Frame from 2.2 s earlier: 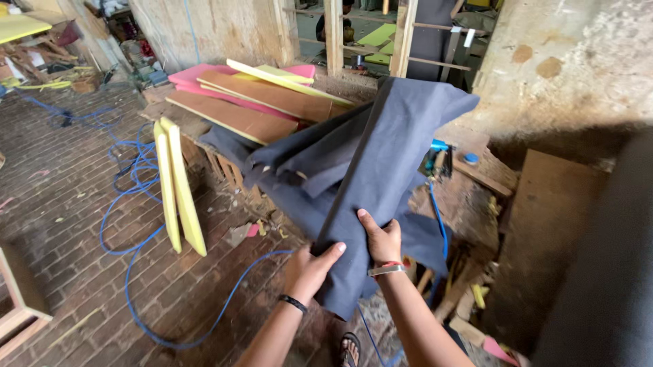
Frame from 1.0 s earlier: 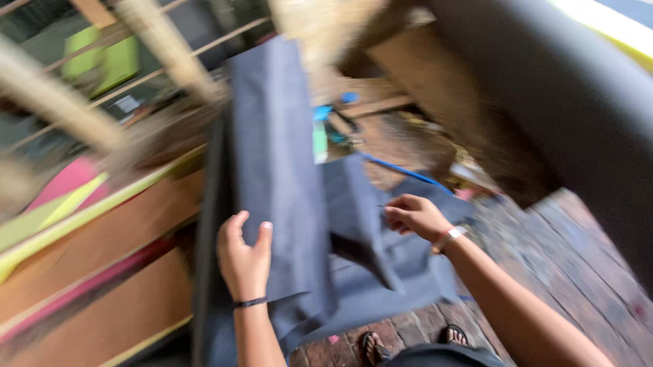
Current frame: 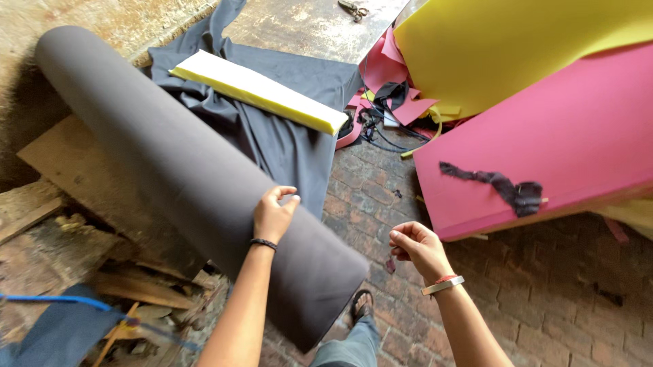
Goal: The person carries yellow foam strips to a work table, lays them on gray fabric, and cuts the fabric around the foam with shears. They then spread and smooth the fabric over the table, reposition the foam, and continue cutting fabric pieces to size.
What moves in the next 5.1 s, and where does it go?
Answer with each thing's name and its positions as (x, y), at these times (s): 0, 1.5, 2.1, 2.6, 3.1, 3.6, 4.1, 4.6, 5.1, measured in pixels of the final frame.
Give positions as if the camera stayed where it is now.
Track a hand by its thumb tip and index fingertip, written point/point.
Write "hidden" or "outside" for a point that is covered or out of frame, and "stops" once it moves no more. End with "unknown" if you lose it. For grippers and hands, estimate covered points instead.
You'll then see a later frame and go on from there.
dark gray fabric sheet: (276, 127) (276, 127) (229, 119) (231, 119) (260, 103) (207, 125) (219, 120) stops
large gray fabric roll: (199, 183) (199, 183) (199, 183) (199, 183) (199, 183) (199, 183) (217, 166) (185, 228) (124, 222)
left hand: (297, 196)/(293, 190) (280, 98)/(272, 106) (266, 79)/(248, 80) (261, 85)/(262, 84) (278, 46)/(276, 44) (298, 39)/(292, 39) (230, 120)/(194, 110) (139, 158)/(114, 175) (134, 163)/(106, 179)
right hand: (395, 232)/(395, 234) (318, 60)/(318, 62) (231, 51)/(215, 37) (214, 47)/(214, 52) (256, 27)/(255, 28) (257, 23)/(250, 22) (241, 73)/(225, 71) (251, 97)/(222, 87) (253, 91)/(225, 83)

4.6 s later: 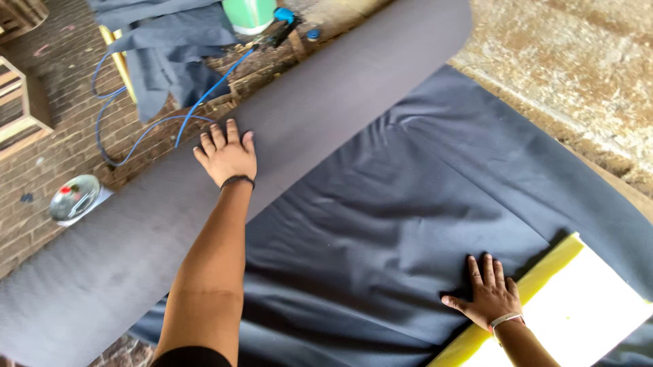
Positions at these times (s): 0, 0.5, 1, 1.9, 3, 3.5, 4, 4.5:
yellow foam strip: (556, 316) (556, 316) outside (465, 271) (431, 297) (438, 293) (438, 293) (451, 282)
dark gray fabric sheet: (418, 229) (418, 229) (418, 229) (524, 267) (456, 310) (371, 278) (372, 311) (381, 284)
large gray fabric roll: (230, 178) (259, 132) (210, 239) stops
left hand: (256, 135)/(231, 115) (245, 130)/(222, 108) (433, 282)/(424, 241) (468, 135)/(471, 130) outside/(347, 349) (307, 359)/(278, 360) outside outside
right hand: (442, 298)/(471, 254) (439, 305)/(471, 259) (576, 308)/(601, 287) outside outside outside outside outside

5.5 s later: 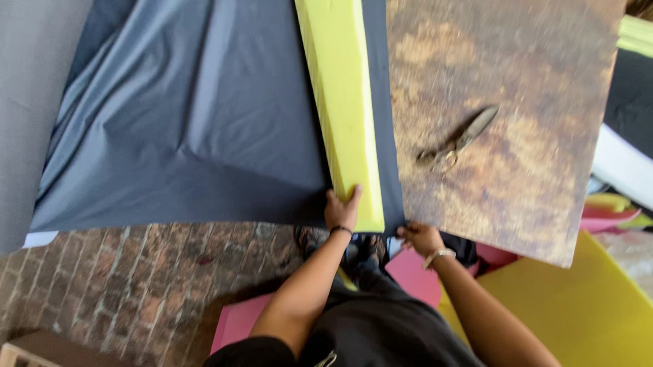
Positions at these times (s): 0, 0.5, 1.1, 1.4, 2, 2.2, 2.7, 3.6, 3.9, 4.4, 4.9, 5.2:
yellow foam strip: (343, 97) (345, 95) (350, 94) (350, 91) (350, 109) (349, 96) (345, 83) (347, 61) stops
dark gray fabric sheet: (225, 117) (224, 116) (228, 88) (225, 118) (223, 133) (222, 122) (225, 91) (250, 95) (254, 91) (241, 146) (245, 153) (237, 150)
metal shears: (459, 142) (459, 142) (459, 142) (459, 142) (459, 142) (459, 142) (459, 142) (450, 118) (452, 120) (432, 227) (329, 237) (326, 236)
left hand: (360, 186)/(338, 193) (364, 184)/(334, 181) (361, 173)/(334, 170) (358, 176)/(336, 177) (355, 176)/(332, 177) (355, 169)/(334, 170) (351, 170)/(334, 177) (314, 198)/(310, 200) (313, 198)/(312, 198) (315, 209)/(320, 213) (319, 213)/(321, 224) (318, 214)/(319, 221)
right hand: (393, 225)/(393, 225) (394, 224)/(395, 225) (394, 218)/(394, 225) (391, 219)/(393, 226) (389, 219)/(389, 224) (391, 219)/(391, 223) (396, 218)/(396, 223) (420, 123)/(439, 113) (420, 150)/(444, 121) (422, 258)/(423, 262) (310, 266)/(323, 270) (310, 259)/(318, 269)

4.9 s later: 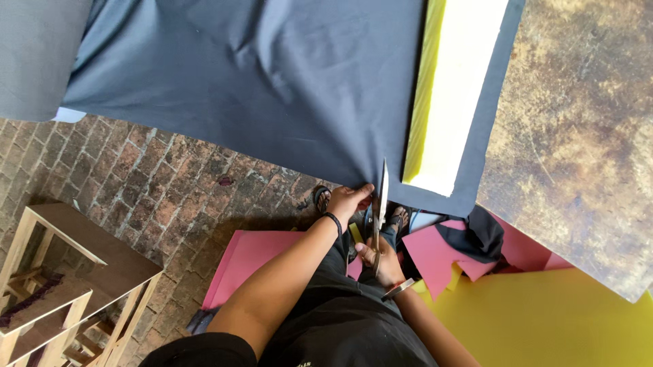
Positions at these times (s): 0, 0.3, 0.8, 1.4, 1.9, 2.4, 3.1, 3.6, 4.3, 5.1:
dark gray fabric sheet: (296, 87) (287, 80) (298, 59) (297, 22) (297, 16) outside stops
metal shears: (380, 212) (376, 209) (380, 164) (379, 113) (387, 89) (398, 89) (407, 9) outside outside outside
left hand: (375, 182)/(372, 194) (374, 183)/(372, 191) (369, 181)/(356, 198) (361, 179)/(352, 191) (344, 168)/(336, 178) (340, 49)/outside (339, 42)/outside outside outside outside
right hand: (352, 238)/(362, 244) (353, 230)/(357, 242) (357, 187)/(361, 204) (354, 132)/(368, 153) (367, 105)/(376, 129) (374, 102)/(386, 127) (384, 20)/(392, 54) outside/(391, 28) outside outside

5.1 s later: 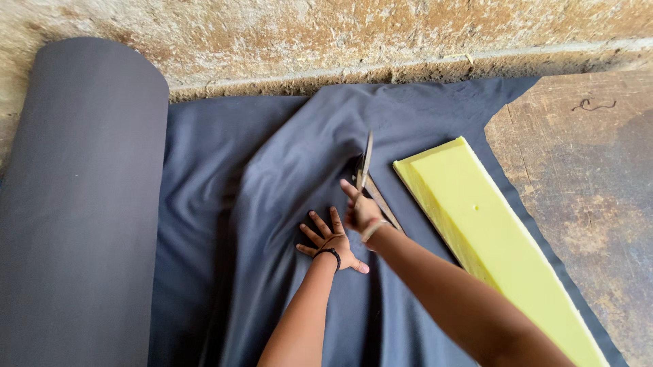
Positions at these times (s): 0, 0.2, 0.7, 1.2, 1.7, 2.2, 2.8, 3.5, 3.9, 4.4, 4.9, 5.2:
metal shears: (362, 175) (357, 162) (373, 154) (410, 139) (438, 130) (473, 126) (510, 174) (516, 172) (533, 179) (532, 172) (515, 171) (515, 189)
left hand: (369, 272)/(328, 208) (362, 263)/(330, 211) (355, 230)/(323, 213) (359, 269)/(330, 200) (356, 268)/(329, 199) (351, 267)/(326, 198) (427, 230)/(405, 199) (432, 234)/(411, 201) stops
right hand: (344, 182)/(351, 199) (333, 152)/(324, 168) (353, 139)/(342, 152) (388, 124)/(375, 139) (428, 110)/(412, 126) (463, 109)/(455, 127) (504, 200)/(528, 207) (518, 199)/(540, 201) (540, 209)/(569, 212) (539, 199)/(567, 204) (520, 196)/(541, 204) (509, 211)/(528, 223)

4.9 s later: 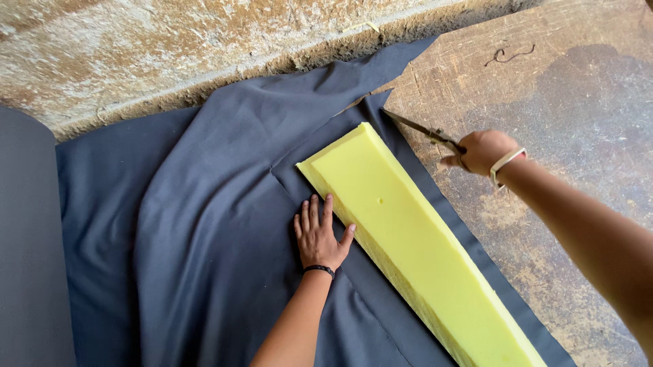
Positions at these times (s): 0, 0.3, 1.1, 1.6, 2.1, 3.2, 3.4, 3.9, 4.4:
metal shears: (434, 135) (435, 155) (412, 130) (409, 124) (430, 135) (445, 114) (421, 111) (413, 124) (470, 130)
right hand: (440, 162)/(467, 166) (429, 181)/(454, 188) (405, 159)/(434, 162) (407, 153)/(435, 151) (427, 161)/(452, 161) (452, 144)/(485, 140) (427, 141)/(457, 138) (408, 150)/(433, 154) (456, 158)/(477, 176)

